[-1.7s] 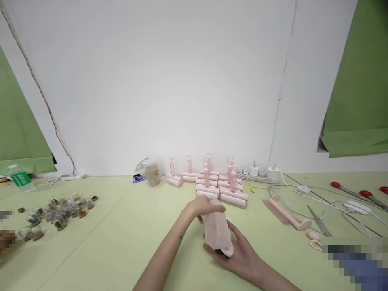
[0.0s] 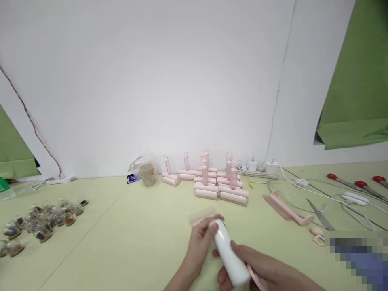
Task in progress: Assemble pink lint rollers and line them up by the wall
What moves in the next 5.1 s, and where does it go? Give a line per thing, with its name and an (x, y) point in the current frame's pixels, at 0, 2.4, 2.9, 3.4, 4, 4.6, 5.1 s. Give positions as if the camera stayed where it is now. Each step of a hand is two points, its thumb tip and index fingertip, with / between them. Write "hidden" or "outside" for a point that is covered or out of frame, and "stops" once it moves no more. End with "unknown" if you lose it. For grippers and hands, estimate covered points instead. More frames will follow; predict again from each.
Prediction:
white adhesive roll: (230, 253) (207, 233) (212, 241) (221, 246) (223, 246) (227, 251) (229, 268)
pink lint roller frame: (292, 210) (282, 192) (226, 243) (236, 249) (240, 244) (244, 255) (245, 269)
left hand: (215, 221)/(221, 219) (201, 211)/(204, 213) (205, 217)/(204, 214) (229, 228)/(211, 215) (239, 239)/(211, 210) (242, 284)/(235, 242) outside/(235, 250)
right hand: (225, 240)/(222, 256) (287, 181)/(277, 189) (218, 220)/(209, 212) (229, 223)/(221, 210) (243, 228)/(237, 217) (243, 262)/(247, 263) (253, 280)/(249, 275)

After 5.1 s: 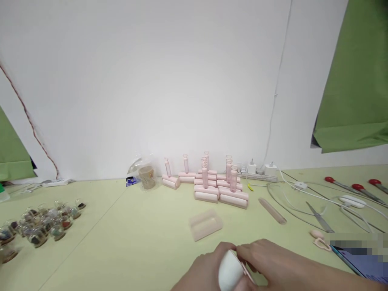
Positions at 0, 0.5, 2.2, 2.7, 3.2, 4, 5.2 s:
translucent pink roller cover: (206, 225) (206, 225) (206, 225) (204, 226) (237, 264) (237, 265) (241, 266)
white adhesive roll: (230, 271) (239, 282) (214, 256) (231, 228) (236, 251) (238, 259) (240, 264)
pink lint roller frame: (247, 272) hidden (226, 251) (232, 216) (236, 238) (237, 247) (231, 255)
left hand: outside/(237, 253) outside/(248, 277) (232, 254)/(212, 224) (205, 240)/(196, 215) (225, 269)/(217, 237) (225, 269)/(225, 242) (236, 284)/(221, 262)

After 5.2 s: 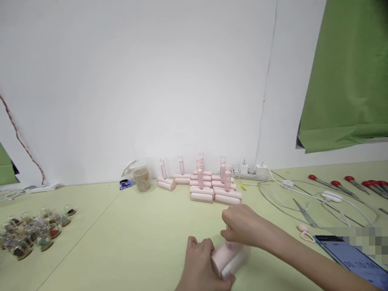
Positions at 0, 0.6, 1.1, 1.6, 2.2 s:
translucent pink roller cover: (236, 264) (225, 263) (228, 263) stops
white adhesive roll: (235, 262) (224, 258) (229, 257) stops
pink lint roller frame: (227, 254) (220, 246) (229, 247) stops
pink heart-loop cap: (305, 232) (306, 232) (260, 213) (226, 209) (223, 211)
left hand: (232, 281)/(217, 261) (209, 271)/(205, 236) (235, 226)/(229, 214) (231, 227)/(229, 229) (232, 228)/(230, 234)

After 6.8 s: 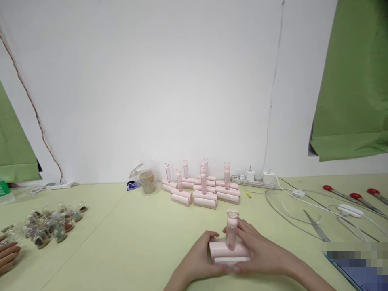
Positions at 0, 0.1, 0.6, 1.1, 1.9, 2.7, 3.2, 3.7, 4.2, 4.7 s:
metal scissors: (316, 226) (316, 226) (316, 226) (310, 221) (254, 267) (244, 267) (249, 255) (255, 245) (213, 215) (211, 212)
pink lint roller frame: (230, 250) (229, 243) (218, 253) (214, 256) (234, 273) (238, 278) (249, 268) (244, 268) stops
translucent pink roller cover: (231, 265) (229, 258) (219, 232) stops
white adhesive roll: (231, 260) (229, 253) (207, 248) (203, 252) (221, 271) (223, 276) (232, 271) (208, 226) (200, 225) (196, 223)
translucent pink handle tube: (231, 234) (232, 229) (251, 268) (243, 263) (249, 289) outside outside (278, 288) (273, 283) (268, 279)
left hand: (226, 272)/(217, 237) (223, 265)/(214, 238) (204, 225)/(214, 225) (214, 234)/(211, 232) (233, 260)/(230, 246) (232, 259)/(223, 247) (242, 262)/(228, 251) (214, 234)/(209, 223) (204, 228)/(206, 218) (200, 227)/(202, 217)
right hand: (237, 264)/(228, 239) (226, 234)/(225, 233) (238, 266)/(220, 252) (305, 203)/(310, 214) (260, 272)/(247, 261) (256, 279)/(241, 264) unknown

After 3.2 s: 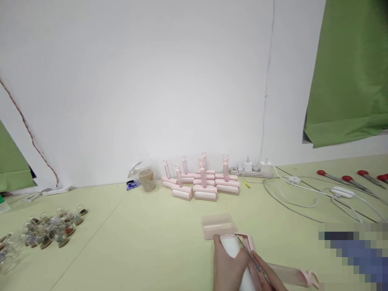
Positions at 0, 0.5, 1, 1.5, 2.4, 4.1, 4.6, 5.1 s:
metal scissors: (252, 243) (257, 233) (215, 207) (212, 204) (225, 216) hidden hidden hidden
pink lint roller frame: (252, 255) (247, 255) (247, 255) (247, 255) (247, 255) hidden hidden (211, 237)
white adhesive roll: (236, 259) (210, 218) (202, 219) (199, 217) (194, 208) (164, 219) stops
translucent pink handle tube: (286, 275) (281, 271) (276, 267) (271, 263) (271, 263) hidden hidden hidden
left hand: (245, 249)/(232, 241) (217, 225)/(211, 215) (206, 221)/(207, 211) (202, 220)/(203, 211) (196, 212)/(192, 201) unknown

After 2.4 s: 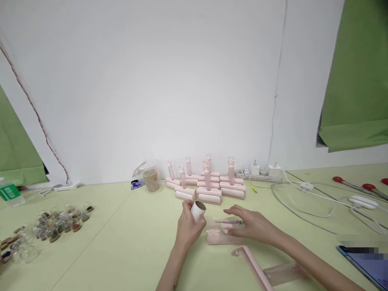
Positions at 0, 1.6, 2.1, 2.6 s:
pink lint roller frame: (255, 265) hidden hidden (215, 242)
white adhesive roll: (198, 211) (167, 220) stops

